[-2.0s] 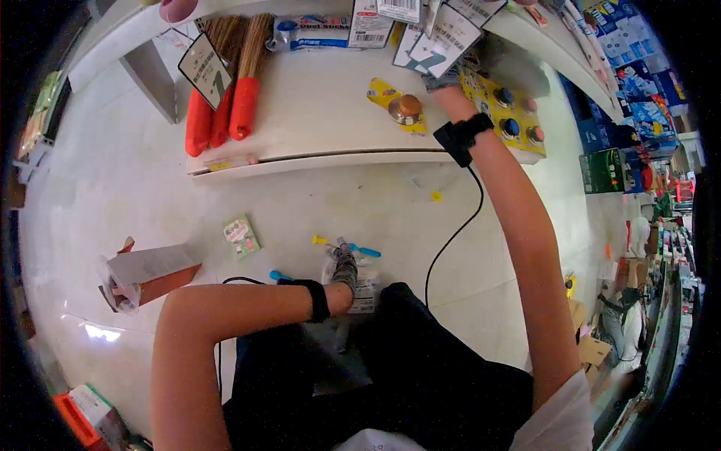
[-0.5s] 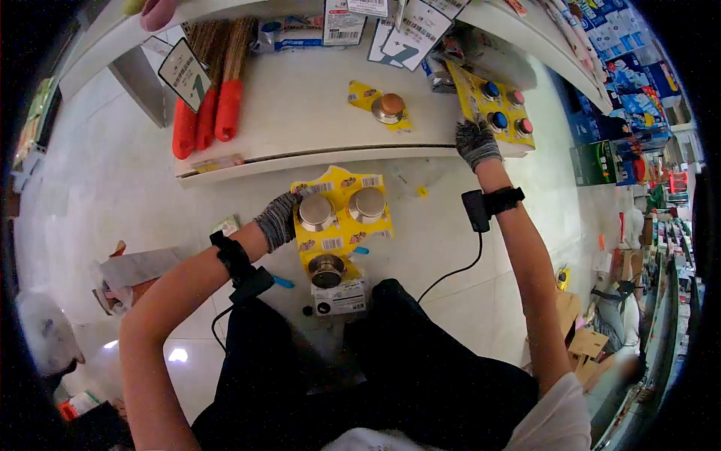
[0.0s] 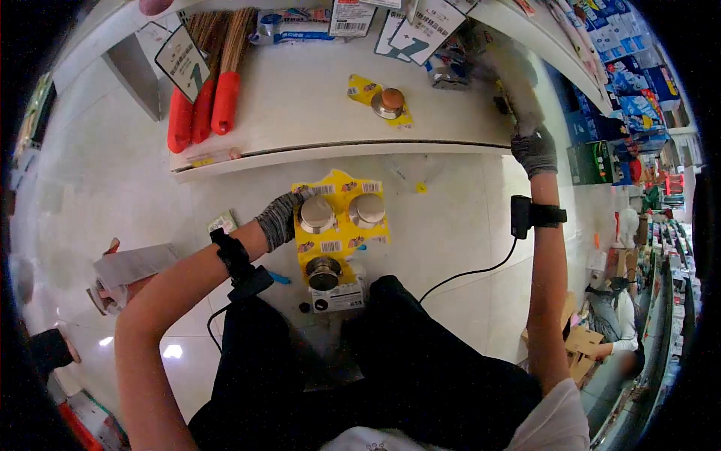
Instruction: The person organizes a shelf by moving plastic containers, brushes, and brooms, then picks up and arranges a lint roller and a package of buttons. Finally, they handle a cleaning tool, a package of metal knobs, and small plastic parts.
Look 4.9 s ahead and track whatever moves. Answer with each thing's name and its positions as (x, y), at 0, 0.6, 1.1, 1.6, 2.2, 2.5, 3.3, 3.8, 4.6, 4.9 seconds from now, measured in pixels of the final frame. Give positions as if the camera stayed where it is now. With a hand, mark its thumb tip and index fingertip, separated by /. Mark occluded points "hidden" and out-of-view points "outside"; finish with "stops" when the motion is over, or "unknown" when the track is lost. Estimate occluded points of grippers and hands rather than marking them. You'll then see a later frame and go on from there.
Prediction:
yellow card with three silver knobs: (338, 222) (340, 223) (337, 224) (335, 227) (335, 228) (344, 239) (338, 240) (336, 239) (337, 236) (332, 235)
yellow card with pink and blue knobs: (509, 85) (459, 110) (461, 126) (468, 132) (488, 231) (444, 268) (423, 265) (418, 258) (438, 262) (434, 253)
left hand: (313, 188)/(327, 194) (316, 192)/(326, 195) (314, 193)/(326, 195) (313, 195)/(326, 198) (320, 195)/(333, 200) (335, 202)/(348, 208) (329, 204)/(341, 211) (324, 205)/(336, 211) (320, 194)/(333, 203) (315, 195)/(327, 203)
right hand: (516, 125)/(518, 116) (442, 134)/(435, 147) (471, 151)/(442, 158) (481, 156)/(469, 150) (510, 277)/(515, 267) (471, 304)/(480, 290) (460, 308)/(459, 289) (439, 304)/(446, 290) (464, 275)/(463, 271) (460, 261)/(458, 259)

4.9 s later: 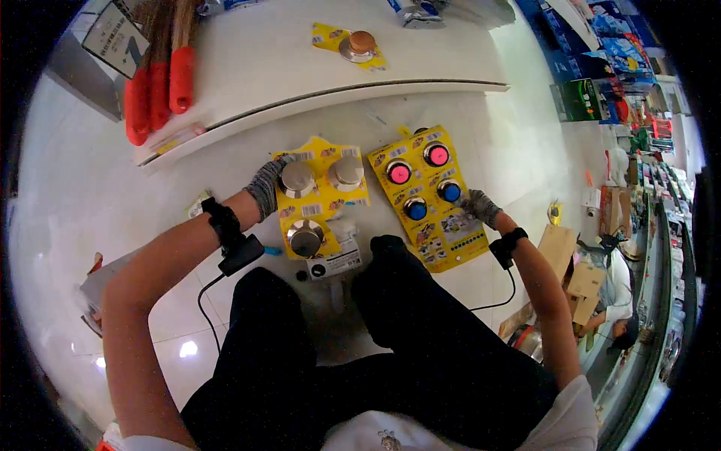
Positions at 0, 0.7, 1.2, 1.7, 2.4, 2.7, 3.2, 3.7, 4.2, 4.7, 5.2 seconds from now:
yellow card with three silver knobs: (318, 193) (324, 199) (310, 199) (306, 199) (305, 196) (303, 195) (296, 193) (284, 191) (285, 187) (426, 169) (464, 225)
yellow card with pink and blue knobs: (428, 197) (420, 194) (407, 196) (407, 197) (406, 197) (404, 194) (398, 181) stops
left hand: (293, 153)/(308, 160) (296, 159)/(312, 161) (279, 163)/(295, 168) (278, 164)/(292, 166) (280, 161)/(294, 167) (279, 161)/(293, 166) (272, 159)/(287, 161) (256, 159)/(271, 160) (255, 152)/(270, 153) (361, 125)/(372, 127) (386, 138)/(376, 119)
right hand: (457, 203)/(454, 201) (440, 193)/(444, 177) (437, 196)/(441, 182) (392, 126)/(388, 127) (383, 124)/(386, 124) (381, 127)/(379, 122) (358, 143)/(363, 135) (343, 165)/(349, 163) (339, 150)/(343, 150) (434, 168)/(420, 156) (455, 248)/(454, 234)

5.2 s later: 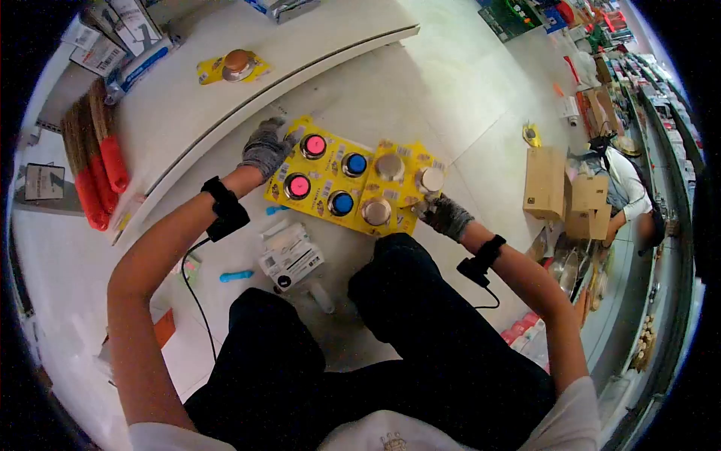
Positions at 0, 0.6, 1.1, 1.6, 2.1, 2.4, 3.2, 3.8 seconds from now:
yellow card with three silver knobs: (399, 186) (385, 179) (361, 168) stops
yellow card piece with one brown knob: (234, 67) (234, 67) (234, 67) (218, 67) (229, 70) (336, 155) (324, 168) (325, 179)
left hand: (292, 135)/(279, 121) (290, 176)/(276, 170) (274, 189)/(274, 199) (259, 195)/(266, 195) (253, 199)/(261, 198) (260, 202)/(267, 202) (274, 206)/(276, 217) (272, 213)/(273, 223)
right hand: (417, 210)/(413, 197) (404, 186)/(405, 190) (367, 124)/(373, 116) (216, 69)/(226, 51) (218, 73)/(225, 53) (318, 166)/(334, 146) (330, 197)/(314, 178) (330, 194)/(314, 176)

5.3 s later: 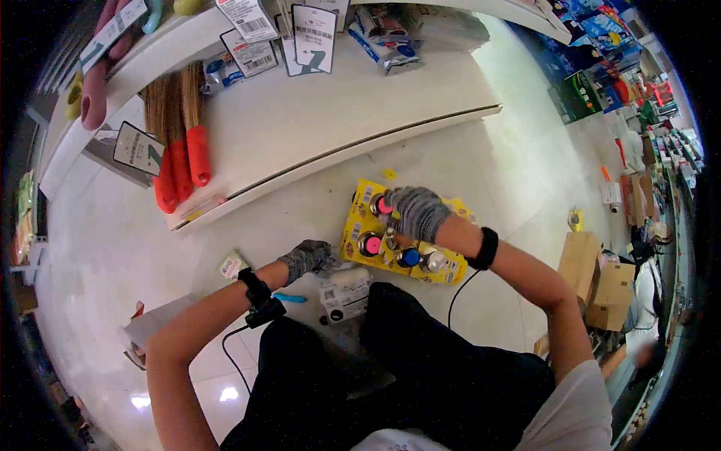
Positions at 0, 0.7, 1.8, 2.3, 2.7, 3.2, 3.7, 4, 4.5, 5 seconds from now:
Dust Stick lint roller pack: (388, 45) (388, 48) (334, 102) (302, 120) (259, 158) (255, 167) (246, 93) (237, 99) stops
blue and white lint roller pack: hidden hidden (342, 127) (322, 147) (275, 88) (221, 73) (222, 65) stops
left hand: (335, 251)/(336, 256) (332, 263)/(333, 266) (313, 180)/(312, 147) (295, 151)/(295, 106) (260, 187)/(270, 119) (258, 194)/(261, 124) (247, 105)/(254, 64) (275, 125)/(273, 103) (333, 300)/(313, 299) (336, 306)/(334, 304)
right hand: (389, 220)/(392, 202) (377, 63)/(393, 39) (387, 137)/(379, 97) (352, 135)/(327, 105) (326, 103)/(314, 68) (276, 81)/(269, 57) (354, 87)/(352, 58) (348, 196)/(337, 176) (371, 325)/(367, 317) (380, 353)/(369, 347)

